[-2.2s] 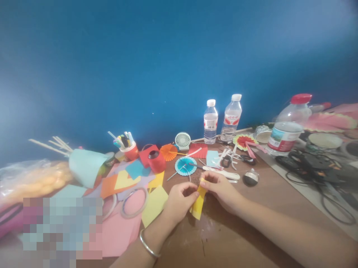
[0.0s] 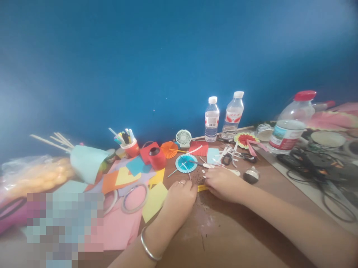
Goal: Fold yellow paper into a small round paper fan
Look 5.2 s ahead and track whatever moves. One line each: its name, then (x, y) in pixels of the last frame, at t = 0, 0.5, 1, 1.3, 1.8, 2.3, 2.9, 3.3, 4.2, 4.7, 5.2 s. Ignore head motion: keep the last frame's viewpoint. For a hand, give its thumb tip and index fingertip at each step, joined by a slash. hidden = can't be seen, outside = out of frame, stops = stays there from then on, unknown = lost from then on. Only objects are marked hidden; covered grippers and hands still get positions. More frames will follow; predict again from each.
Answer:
yellow pleated paper: (201, 188) (200, 189) (200, 192) (199, 192) (199, 186) (195, 185) (194, 178) (195, 178) (197, 185) stops
left hand: (190, 193)/(193, 193) (192, 192)/(194, 194) (194, 192)/(195, 192) (198, 194)/(198, 192) (195, 189)/(195, 190) (198, 195)/(197, 179) (187, 180)/(188, 175) (189, 181)/(191, 179) (188, 186)/(192, 183) (184, 186)/(190, 188) (189, 193)/(196, 186)
right hand: (208, 185)/(212, 188) (205, 187)/(208, 189) (206, 188)/(206, 190) (206, 187)/(206, 190) (207, 183)/(204, 185) (208, 176)/(202, 178) (207, 177)/(202, 176) (207, 176)/(202, 177) (207, 181)/(204, 184) (210, 181)/(206, 184) (205, 188)/(205, 190)

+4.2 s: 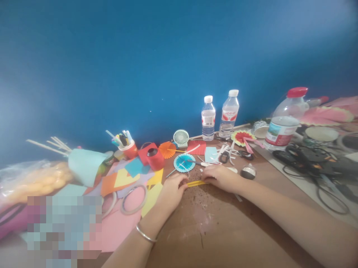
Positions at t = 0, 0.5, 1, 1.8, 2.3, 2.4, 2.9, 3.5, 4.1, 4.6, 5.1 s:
yellow pleated paper: (195, 184) (197, 184) (195, 186) (193, 189) (194, 187) (195, 187) (199, 180) (199, 177) (199, 176) (197, 175) (195, 176)
left hand: (186, 185)/(191, 182) (182, 186)/(189, 187) (187, 193)/(194, 186) (191, 189)/(193, 188) (195, 188)/(196, 187) (196, 188)/(197, 187) (191, 186)/(193, 187) (194, 188)/(197, 186) (189, 183)/(187, 172) (193, 182)/(186, 172) (193, 181)/(190, 174)
right hand: (204, 180)/(203, 183) (207, 180)/(204, 183) (203, 187)/(203, 189) (203, 185)/(201, 187) (201, 185)/(201, 187) (201, 185)/(201, 188) (201, 182)/(199, 170) (198, 179)/(199, 182) (198, 179)/(199, 180) (198, 183)/(194, 180) (198, 181)/(195, 178)

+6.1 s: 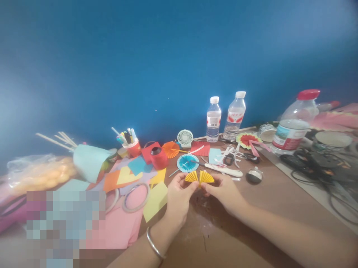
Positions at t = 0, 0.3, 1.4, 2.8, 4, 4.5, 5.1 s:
yellow pleated paper: (200, 178) (199, 177) (203, 188) (204, 191) (200, 182) stops
left hand: (197, 181)/(193, 175) (198, 181)/(194, 174) (208, 197)/(201, 186) (203, 199)/(196, 184) (200, 184)/(198, 182) (201, 185)/(201, 184) (202, 185)/(199, 186)
right hand: (202, 185)/(201, 186) (201, 184)/(202, 188) (202, 199)/(209, 186) (208, 199)/(202, 189) (204, 185)/(203, 184) (205, 184)/(205, 185) (207, 187)/(203, 187)

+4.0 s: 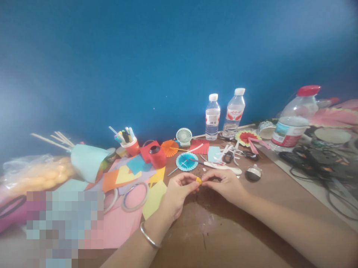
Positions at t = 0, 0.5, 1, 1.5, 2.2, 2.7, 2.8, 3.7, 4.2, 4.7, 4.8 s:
left hand: (199, 183)/(197, 181) (200, 184)/(200, 183) (201, 184)/(198, 184) (202, 187)/(199, 187) (201, 187)/(197, 179) (199, 188)/(198, 187) (200, 188)/(198, 189) (198, 191)/(194, 188) (194, 185)/(194, 184) (194, 179)/(192, 177) (196, 181)/(194, 178)
right hand: (203, 183)/(202, 183) (204, 183)/(204, 184) (206, 185)/(202, 185) (204, 187)/(203, 189) (206, 179)/(205, 182) (208, 184)/(207, 185) (208, 184)/(208, 185) (210, 180)/(209, 183) (209, 180)/(208, 180) (205, 183)/(202, 160) (205, 179)/(202, 162)

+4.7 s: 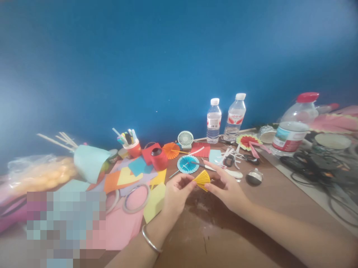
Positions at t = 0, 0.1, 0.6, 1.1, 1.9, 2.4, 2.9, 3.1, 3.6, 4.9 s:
yellow pleated paper: (202, 180) (203, 180) (203, 181) (202, 185) (200, 187) (201, 193) (202, 194) (203, 196) (205, 199) (208, 202)
left hand: (195, 182)/(194, 180) (198, 184)/(195, 181) (197, 183)/(194, 179) (196, 184)/(195, 180) (194, 183)/(194, 178) (200, 187)/(199, 184) (203, 189)/(202, 186) (203, 189)/(202, 187) (202, 189)/(203, 192) (204, 192)/(204, 193)
right hand: (206, 186)/(204, 163) (207, 182)/(204, 165) (207, 180)/(204, 169) (208, 178)/(206, 168) (210, 182)/(204, 172) (207, 188)/(201, 185) (208, 186)/(205, 187) (208, 186)/(206, 188) (208, 188)/(205, 189) (209, 192)/(207, 193)

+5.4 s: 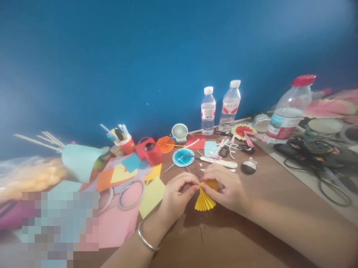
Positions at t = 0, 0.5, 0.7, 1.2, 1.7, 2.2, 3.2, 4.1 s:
yellow pleated paper: (205, 196) (204, 200) (202, 199) (202, 190) (198, 181) (198, 182) (197, 177) (194, 180)
left hand: (197, 186)/(199, 186) (197, 188)/(199, 189) (196, 187)/(198, 189) (191, 185)/(193, 185) (189, 182)/(190, 183) (190, 182)/(194, 179) (189, 182)/(192, 178) (193, 183)/(196, 180)
right hand: (205, 185)/(203, 182) (204, 189)/(205, 190) (203, 189)/(202, 189) (197, 208)/(195, 178) (201, 184)/(196, 179) (199, 193)/(195, 173) (197, 184)/(196, 171) (200, 180)/(196, 180)

